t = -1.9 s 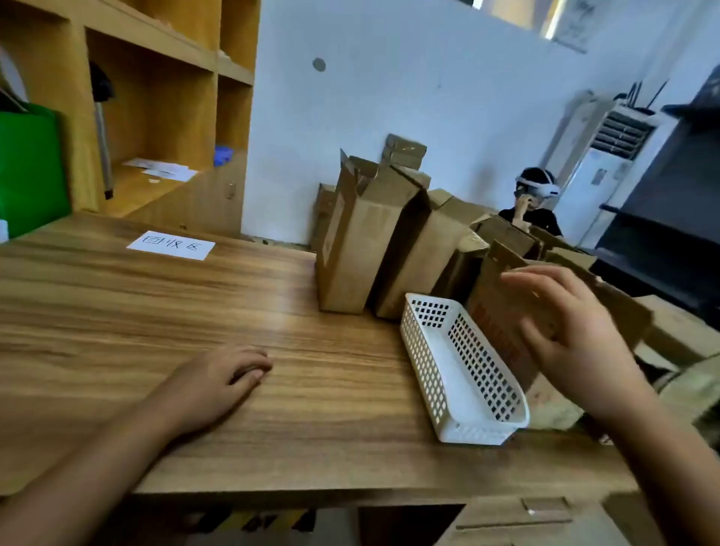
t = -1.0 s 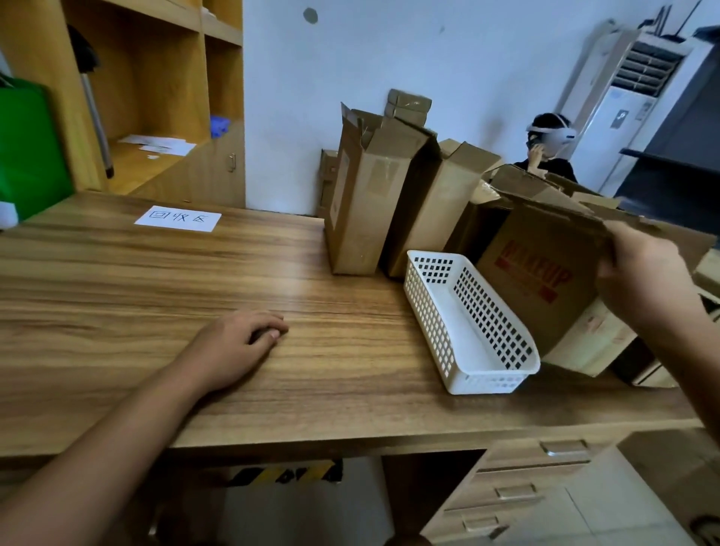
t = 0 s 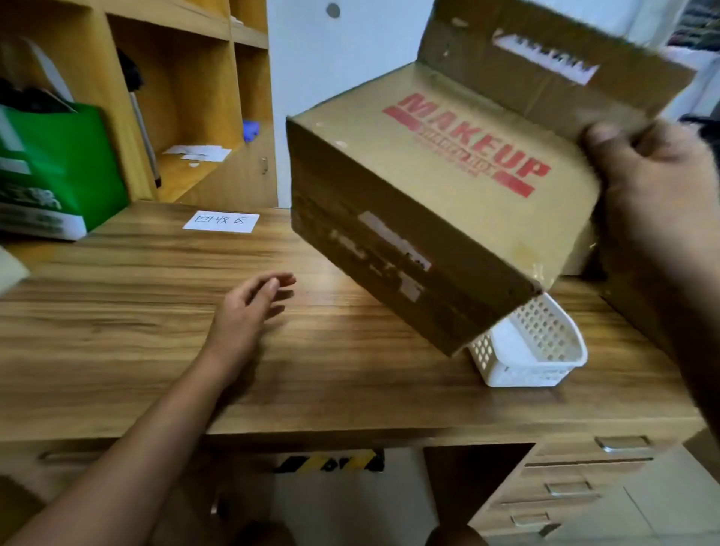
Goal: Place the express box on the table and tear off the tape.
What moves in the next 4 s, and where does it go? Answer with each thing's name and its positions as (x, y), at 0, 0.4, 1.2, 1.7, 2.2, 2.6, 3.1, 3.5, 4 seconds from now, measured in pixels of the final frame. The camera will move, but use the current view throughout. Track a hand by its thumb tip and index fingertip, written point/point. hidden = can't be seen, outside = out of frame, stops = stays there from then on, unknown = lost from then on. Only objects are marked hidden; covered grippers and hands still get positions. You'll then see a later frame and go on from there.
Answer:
cardboard box with red MAKEUP print: (456, 191) (332, 302) (340, 312) stops
left hand: (273, 283)/(291, 276) (165, 231)/(208, 225) (314, 281)/(340, 269) stops
right hand: (600, 121)/(584, 115) (422, 240)/(408, 242) (428, 349)/(415, 325) (419, 340)/(409, 318) (427, 342)/(416, 325) (427, 347)/(415, 322) (423, 348)/(413, 326) (424, 348)/(415, 322) (424, 352)/(407, 330)

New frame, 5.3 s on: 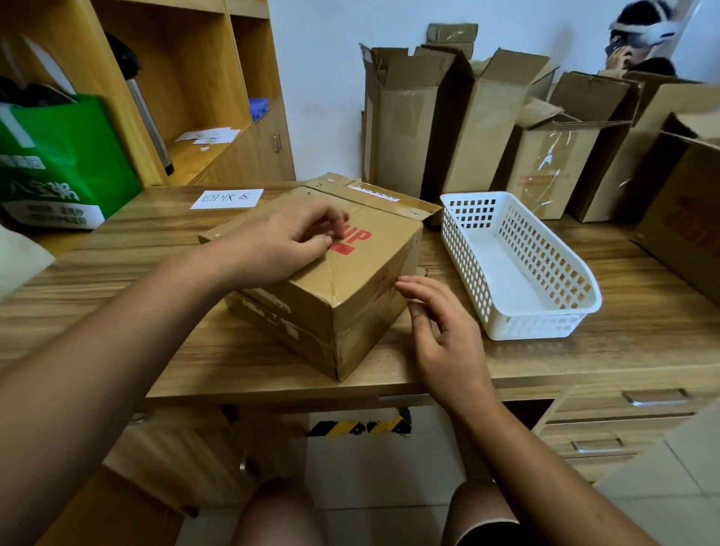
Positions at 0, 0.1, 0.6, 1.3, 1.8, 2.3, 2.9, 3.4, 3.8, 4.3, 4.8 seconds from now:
left hand: (332, 239)/(347, 233) (336, 235)/(360, 225) (336, 224)/(355, 232) (325, 219)/(347, 231) (328, 220)/(348, 231) (327, 220)/(347, 231) (324, 220)/(344, 231) (363, 273)/(378, 249) (370, 289)/(390, 244) stops
right hand: (417, 307)/(400, 282) (419, 308)/(400, 283) (428, 314)/(400, 286) (407, 308)/(399, 283) (399, 296)/(398, 286) (397, 295)/(403, 279) (399, 295)/(402, 283) (397, 295)/(399, 280) (406, 295)/(404, 279) (409, 292)/(409, 272) (409, 289)/(412, 274)

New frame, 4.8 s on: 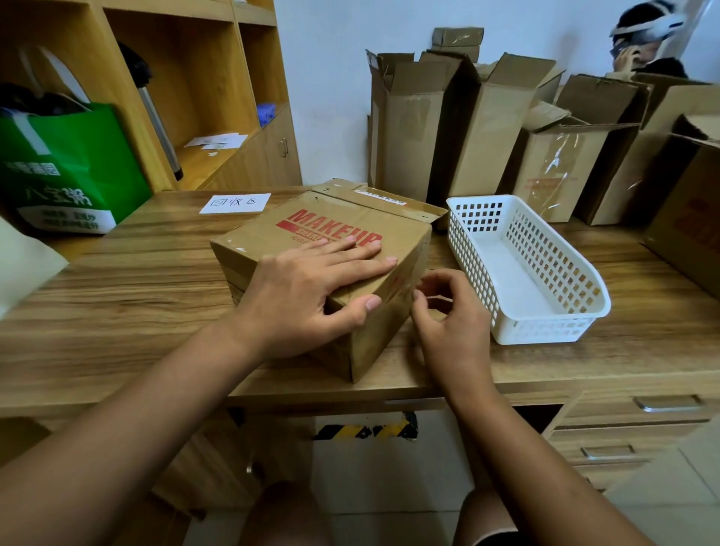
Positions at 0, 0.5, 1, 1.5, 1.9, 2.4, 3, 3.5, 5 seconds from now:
strip of clear packing tape: (387, 308) (387, 308) (387, 308) (387, 308) (387, 308) (387, 308) (387, 308) (402, 310) (372, 385)
right hand: (416, 293)/(418, 278) (407, 290)/(406, 278) (406, 297)/(410, 283) (411, 290)/(411, 282) (409, 290)/(412, 281) (417, 295)/(416, 279) (410, 294)/(412, 282) (408, 297)/(418, 285) (390, 404)/(375, 406)

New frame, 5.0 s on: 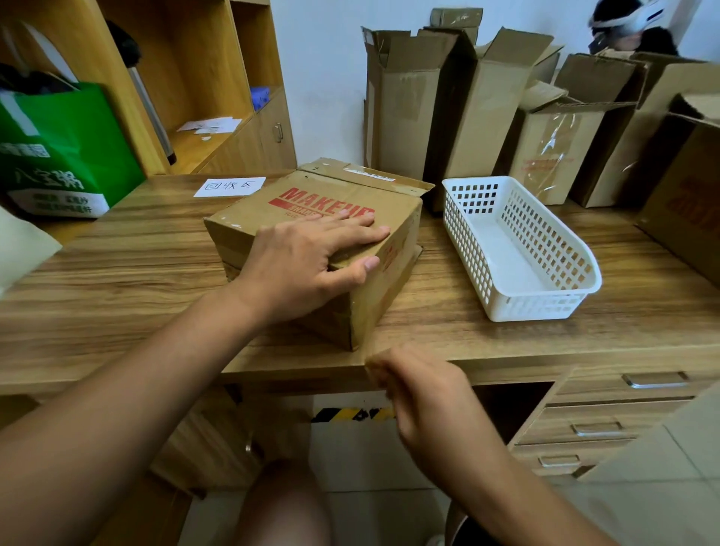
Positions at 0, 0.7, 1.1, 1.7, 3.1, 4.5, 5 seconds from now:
strip of clear packing tape: (364, 343) (410, 307) (387, 297) (379, 320) (379, 301) (384, 305) (376, 300)
left hand: (374, 254)/(390, 221) (389, 251)/(396, 208) (380, 224)/(396, 207) (381, 225)/(395, 207) (395, 251)/(408, 203) (378, 252)/(391, 204) (377, 245)/(384, 198)
right hand: (385, 377)/(370, 378) (428, 300)/(422, 274) (394, 296)/(393, 277) (381, 341)/(387, 333) (388, 339)/(368, 321) (372, 300)/(377, 301) (391, 302)/(383, 279)

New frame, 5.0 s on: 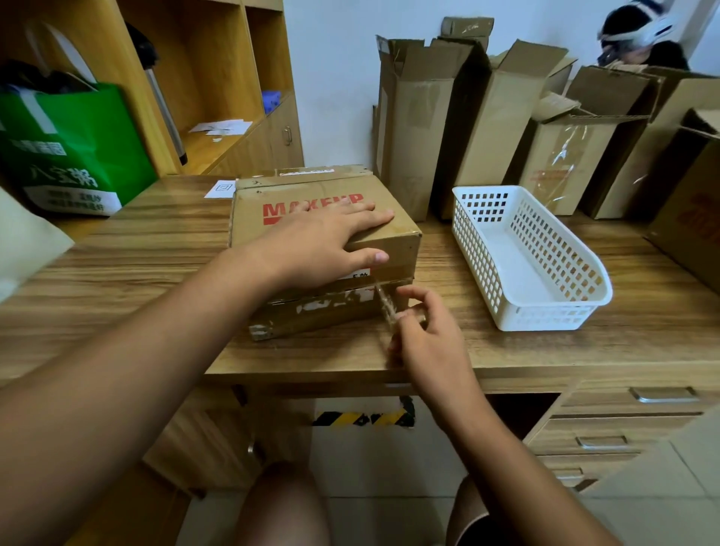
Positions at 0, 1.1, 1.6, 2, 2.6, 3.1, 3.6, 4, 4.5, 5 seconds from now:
cardboard box with red MAKEUP print: (322, 248) (321, 254) (316, 256) (312, 259) (305, 260) (311, 261) (315, 259) (314, 259) (305, 258) (292, 259)
strip of clear packing tape: (388, 306) (341, 311) (381, 304) (374, 295) (335, 310) (382, 298) (387, 297) (358, 310) (374, 328) (394, 306)
left hand: (388, 251)/(396, 205) (371, 245)/(381, 209) (359, 255)/(380, 214) (355, 252)/(382, 217) (358, 245)/(378, 212) (363, 258)/(381, 217) (357, 254)/(391, 237) (355, 252)/(390, 236) (361, 245)/(387, 229) (372, 248)/(384, 217)
right hand: (401, 308)/(393, 285) (325, 343)/(326, 357) (407, 317)/(376, 274) (397, 306)/(370, 288) (335, 341)/(329, 342) (377, 300)/(386, 302) (381, 299)/(376, 287) (355, 330)/(350, 336) (350, 334)/(386, 334) (382, 301)/(392, 294)

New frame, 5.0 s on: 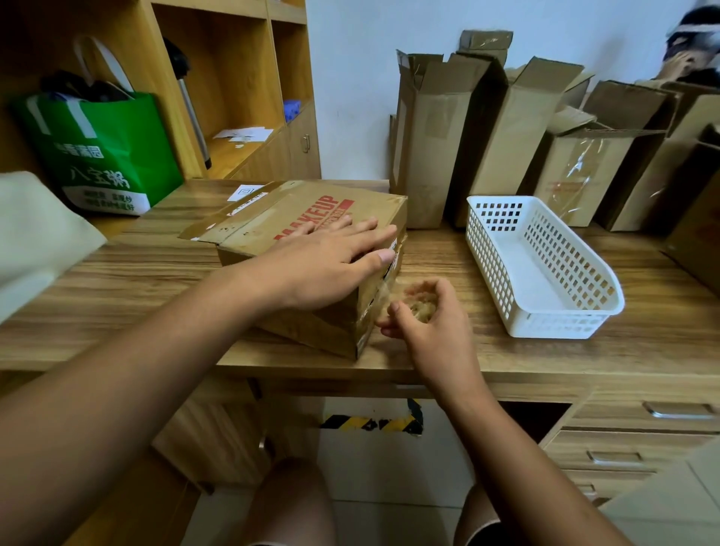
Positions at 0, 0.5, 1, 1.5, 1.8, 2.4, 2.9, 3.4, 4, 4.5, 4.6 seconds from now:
cardboard box with red MAKEUP print: (313, 259) (313, 260) (312, 259) (306, 260) (302, 260) (299, 256) (298, 260) stops
strip of clear packing tape: (407, 307) (384, 318) (368, 324) (378, 329) (376, 313) (375, 311) (349, 327) (375, 313) (362, 328) (363, 340) (384, 332)
left hand: (389, 251)/(400, 223) (379, 246)/(384, 217) (379, 244)/(383, 216) (390, 246)/(382, 213) (391, 263)/(394, 218) (385, 269)/(402, 221) (391, 262)/(403, 218) (376, 271)/(393, 225) (372, 273)/(387, 228) (376, 272)/(389, 224) (377, 270)/(382, 228)
right hand: (396, 302)/(405, 296) (384, 315)/(375, 309) (351, 335)/(361, 364) (392, 321)/(383, 288) (399, 313)/(374, 295) (380, 303)/(391, 314) (332, 357)/(349, 365) (380, 316)/(397, 335) (358, 330)/(370, 352) (345, 341)/(354, 353) (366, 325)/(370, 333)

